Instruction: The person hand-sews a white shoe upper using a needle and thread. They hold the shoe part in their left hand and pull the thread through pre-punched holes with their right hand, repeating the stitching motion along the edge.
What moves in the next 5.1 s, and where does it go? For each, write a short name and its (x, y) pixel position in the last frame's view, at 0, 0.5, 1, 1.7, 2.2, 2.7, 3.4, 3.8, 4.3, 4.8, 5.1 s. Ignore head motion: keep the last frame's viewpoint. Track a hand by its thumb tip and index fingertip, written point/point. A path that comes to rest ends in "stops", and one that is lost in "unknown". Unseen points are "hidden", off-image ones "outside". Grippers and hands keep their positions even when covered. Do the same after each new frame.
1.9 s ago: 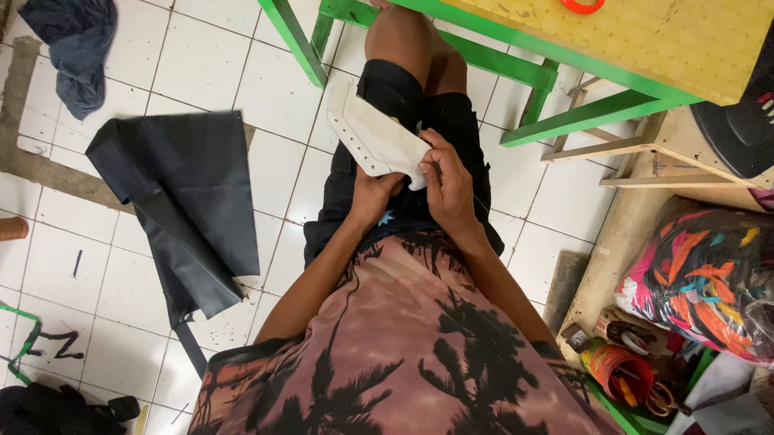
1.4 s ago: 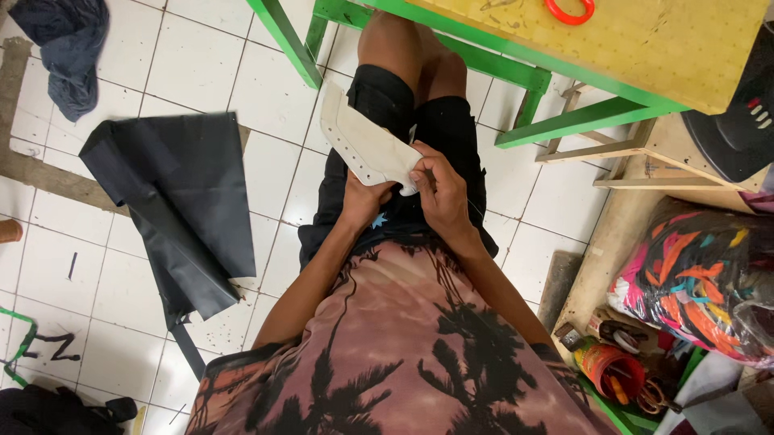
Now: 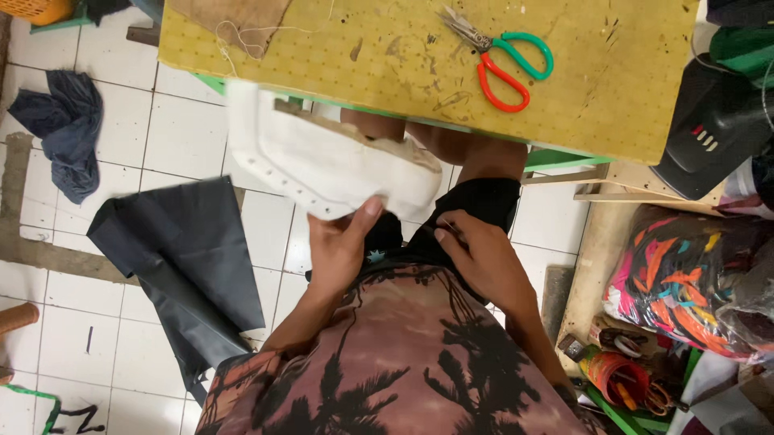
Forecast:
white shoe upper: (336, 160) (345, 116) (334, 109) (331, 113) (331, 114) (351, 120) (376, 131) (383, 138) (382, 151) (395, 130) (394, 129)
white sewing thread: hidden (392, 184) (368, 126) (364, 129) (365, 129) hidden hidden hidden hidden hidden hidden
left hand: (376, 209)/(358, 170) (386, 168)/(383, 144) (377, 170)/(375, 152) (373, 171)/(371, 153) (374, 172)/(370, 156) (394, 174)/(382, 149) (396, 192)/(394, 157) (376, 186)/(379, 151) (392, 191)/(395, 170) (412, 178)/(397, 144) (421, 172)/(399, 137)
right hand: (439, 234)/(437, 229) (442, 196)/(424, 165) (402, 163)/(388, 142) (402, 162)/(383, 145) (404, 162)/(384, 146) (423, 165)/(404, 154) (437, 162)/(427, 161) (443, 168)/(435, 164) (443, 158)/(441, 157) (454, 146)/(447, 148) (454, 138)/(448, 141)

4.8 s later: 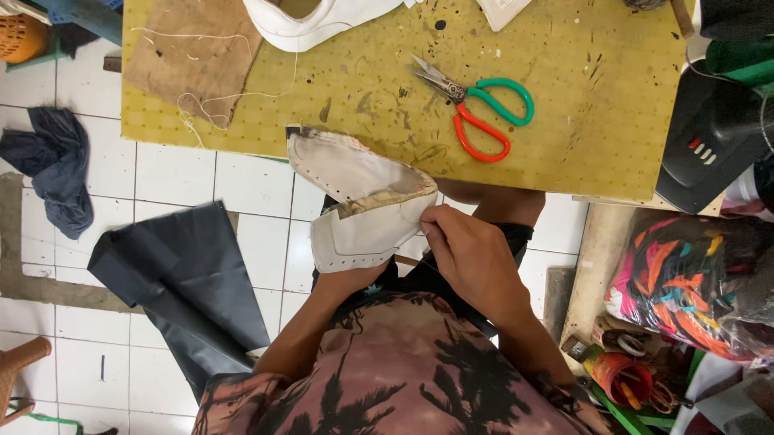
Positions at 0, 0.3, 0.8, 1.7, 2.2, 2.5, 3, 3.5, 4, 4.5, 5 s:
white shoe upper: (369, 205) (367, 208) (359, 195) (338, 198) (336, 200) (334, 202) (321, 175) (292, 203) (334, 197) (340, 195) (345, 211)
stitching awl with dark handle: hidden hidden hidden (452, 246) (456, 256) (443, 275) (526, 250) (595, 230) (487, 265) (469, 257) (476, 265)
white sewing thread: hidden hidden hidden (407, 237) (398, 238) (382, 222) (443, 216) (497, 212) (466, 215) (430, 219) (385, 224)
left hand: (392, 242)/(374, 214) (401, 241)/(375, 209) (404, 239)/(387, 211) (378, 235)/(360, 211) (374, 232)/(362, 211) (374, 232)/(353, 212) (376, 238)/(367, 229) (333, 249)/(332, 284) (356, 254)/(361, 257) (332, 256)/(357, 242) (395, 267)/(385, 220)
right hand: (428, 230)/(421, 231) (427, 224)/(421, 226) (416, 235)/(412, 238) (419, 236)/(422, 246) (423, 235)/(424, 245) (402, 271)/(408, 256) (389, 284)/(369, 246) (575, 217)/(583, 207) (451, 258)/(461, 224) (432, 252)/(430, 232) (424, 265)/(431, 239)

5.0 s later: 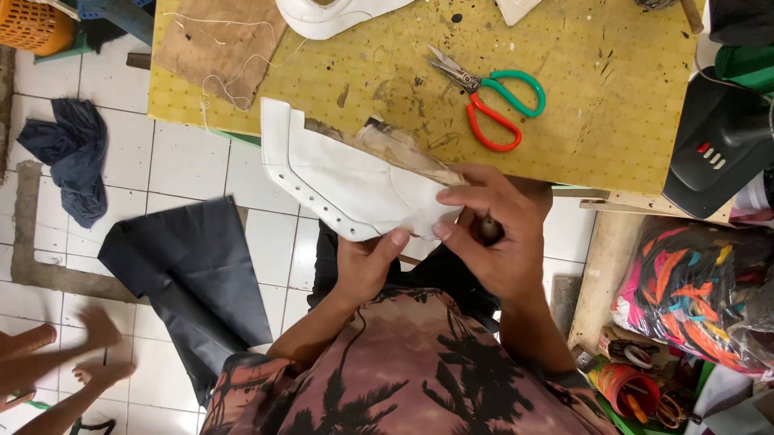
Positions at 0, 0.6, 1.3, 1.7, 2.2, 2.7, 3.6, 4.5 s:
white shoe upper: (360, 179) (343, 193) (350, 171) (345, 162) (353, 195) (351, 207) (343, 197) (318, 218)
stitching awl with dark handle: (487, 228) (466, 241) (452, 240) (455, 248) (471, 256) (475, 260) (464, 256) (416, 261)
white sewing thread: (399, 193) (390, 198) (402, 195) (395, 199) (393, 209) (391, 219) hidden (373, 223)
left hand: (406, 240)/(398, 193) (405, 239)/(390, 206) (399, 233)/(396, 219) (383, 234)/(387, 230) (402, 244)/(407, 231) (397, 252)/(403, 246) (407, 268)/(383, 211) (408, 261)/(390, 236)
right hand: (437, 229)/(444, 204) (437, 219)/(436, 217) (436, 225)/(436, 230) (433, 248)/(429, 249) (442, 258)/(441, 260) (445, 262)/(443, 264) (438, 246)/(435, 249) (431, 260)/(414, 244)

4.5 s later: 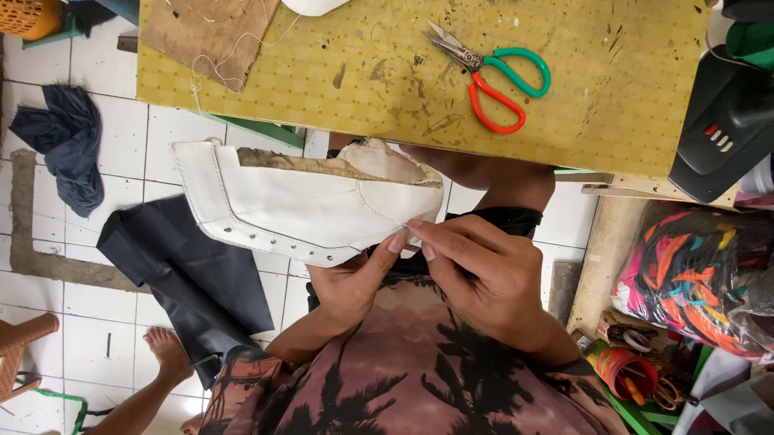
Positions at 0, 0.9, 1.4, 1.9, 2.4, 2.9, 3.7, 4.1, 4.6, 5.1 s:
white shoe upper: (314, 203) (314, 208) (324, 218) (380, 212) (361, 194) (361, 203) (354, 224) (349, 225) (325, 234) (328, 186)
stitching awl with dark handle: (417, 247) (419, 248) (436, 247) (453, 246) (468, 245) hidden hidden hidden hidden (439, 265)
white sewing thread: (373, 208) (372, 209) (383, 217) hidden hidden hidden hidden hidden hidden (404, 233)
left hand: (408, 247)/(390, 221) (408, 247)/(392, 221) (346, 238)/(411, 244) (424, 239)/(401, 269) (413, 245)/(407, 212) (408, 243)/(401, 207) (413, 234)/(399, 194) (413, 236)/(394, 195) (392, 239)/(366, 199) (379, 237)/(346, 196)
right hand: (432, 246)/(415, 229) (434, 249)/(416, 232) (442, 252)/(423, 231) (443, 244)/(431, 231) (443, 223)/(430, 224) (434, 230)/(432, 234) (430, 226)/(438, 234) (418, 221)/(428, 232) (409, 225)/(404, 238) (421, 239)/(415, 251)

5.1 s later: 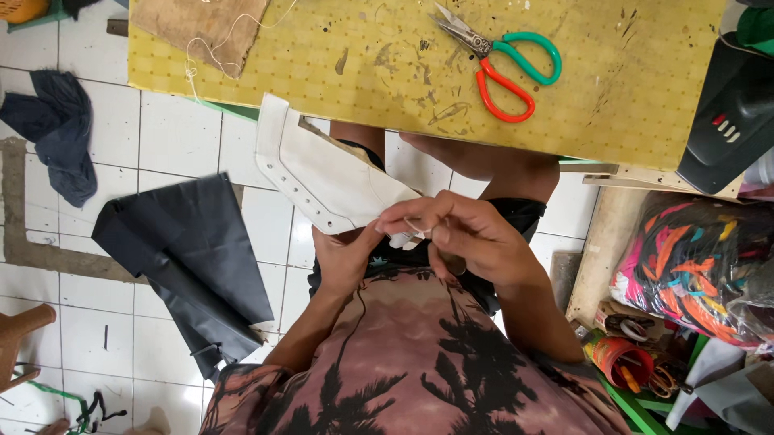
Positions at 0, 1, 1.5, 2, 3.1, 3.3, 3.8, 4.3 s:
white shoe upper: (333, 176) (327, 186) (334, 191) (336, 199) (325, 144) (354, 142) (348, 164) (334, 183)
stitching awl with dark handle: (452, 261) hidden hidden hidden hidden (475, 219) (467, 223) (465, 231)
white sewing thread: (416, 227) (429, 204) (408, 206) (385, 207) (489, 158) (445, 194) hidden hidden
left hand: (386, 230)/(351, 188) (369, 222)/(339, 183) (374, 226)/(358, 217) (376, 219)/(357, 209) (346, 198)/(324, 154) (357, 203)/(350, 165) (378, 233)/(376, 208) (394, 241)/(387, 214)
right hand: (434, 234)/(427, 246) (437, 211)/(435, 215) (437, 253)/(422, 212) (406, 266)/(381, 226) (543, 176)/(543, 161) (423, 251)/(451, 186) (421, 228)/(422, 194) (421, 221)/(418, 221)

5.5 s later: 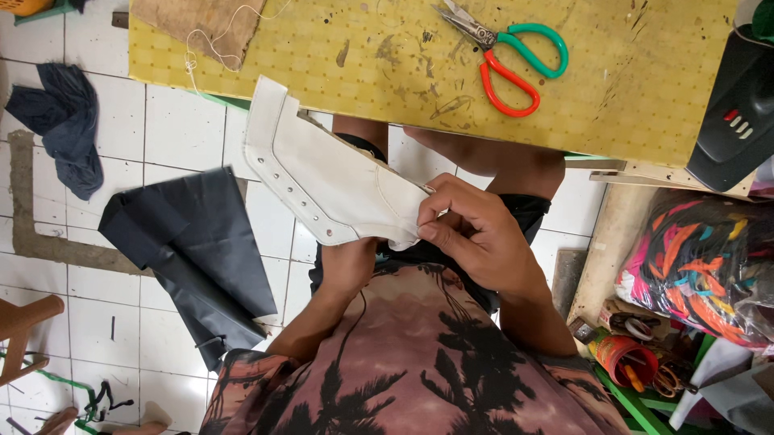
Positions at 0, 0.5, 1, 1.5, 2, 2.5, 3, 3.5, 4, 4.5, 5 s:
white shoe upper: (333, 175) (345, 166) (327, 180) (332, 176) (334, 171) (345, 161) (339, 174) (338, 162) (303, 170) stops
stitching awl with dark handle: hidden hidden hidden hidden hidden hidden hidden hidden (415, 235) (400, 228) (400, 229)
white sewing thread: (383, 193) hidden hidden hidden hidden hidden hidden hidden (352, 182) (358, 185) (357, 186)
left hand: (368, 232)/(356, 201) (396, 237)/(385, 200) (397, 232)/(394, 206) (395, 231)/(386, 204) (387, 229)/(380, 205) (385, 228)/(378, 194) (386, 226)/(379, 195) (390, 231)/(372, 214) (384, 224)/(367, 199) (385, 230)/(352, 199) (384, 230)/(353, 204)
right hand: (422, 224)/(423, 231) (425, 221)/(426, 227) (423, 225)/(423, 232) (418, 226)/(418, 230) (418, 217)/(418, 223) (427, 210)/(426, 217) (418, 213)/(419, 217) (474, 186)/(468, 158) (423, 245)/(407, 209) (415, 228)/(396, 213) (414, 228)/(395, 215)

